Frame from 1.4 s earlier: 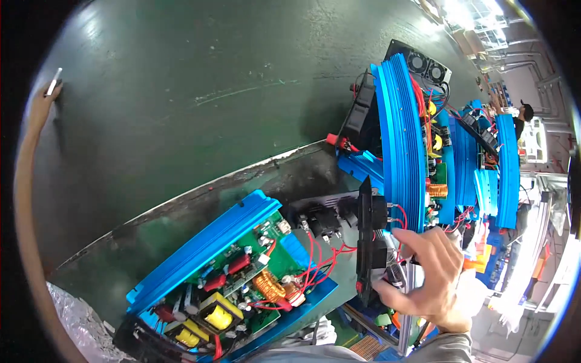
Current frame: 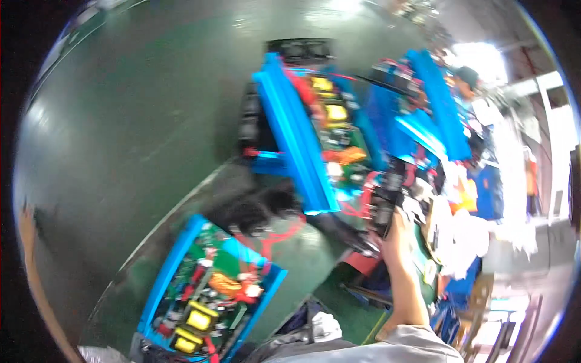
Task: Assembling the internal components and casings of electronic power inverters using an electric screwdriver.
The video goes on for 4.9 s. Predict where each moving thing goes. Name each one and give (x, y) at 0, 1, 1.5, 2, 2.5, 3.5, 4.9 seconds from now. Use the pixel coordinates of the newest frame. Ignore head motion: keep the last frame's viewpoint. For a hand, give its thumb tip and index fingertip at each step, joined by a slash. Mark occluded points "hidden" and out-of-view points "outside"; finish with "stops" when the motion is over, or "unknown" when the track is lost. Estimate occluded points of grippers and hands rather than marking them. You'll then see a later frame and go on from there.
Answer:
black electric screwdriver: (343, 233) (343, 233) (343, 233) (343, 233) (343, 233) (339, 237) (276, 340)
black inverter end panel with sockets and red wires: (389, 195) (394, 183) stops
left hand: (31, 202)/(30, 194) (416, 215)/(407, 212) outside outside outside outside (206, 355)/(194, 353)
right hand: (377, 220)/(382, 207) (383, 321)/(378, 321) (320, 304)/(307, 312) (281, 347)/(266, 352) outside (343, 266)/(353, 256) (304, 345)/(290, 332)

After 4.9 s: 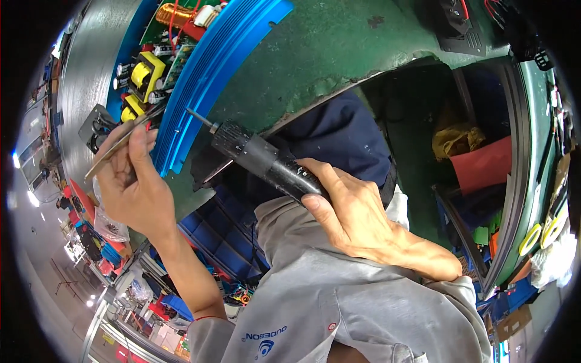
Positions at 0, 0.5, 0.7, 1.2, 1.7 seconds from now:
black electric screwdriver: (265, 162) (272, 175) (292, 177) (306, 175) (309, 181)
metal tweezers: (123, 142) (134, 144) (150, 148) (160, 155) hidden
left hand: (131, 130)/(122, 125) (144, 133)/(142, 127) (161, 136)/(152, 132) (173, 135)/(150, 126) (144, 172)/(118, 143)
right hand: (305, 198)/(303, 165) (314, 178)/(292, 190) (328, 178)/(303, 201) (340, 176)/(307, 198) (313, 225)/(317, 198)

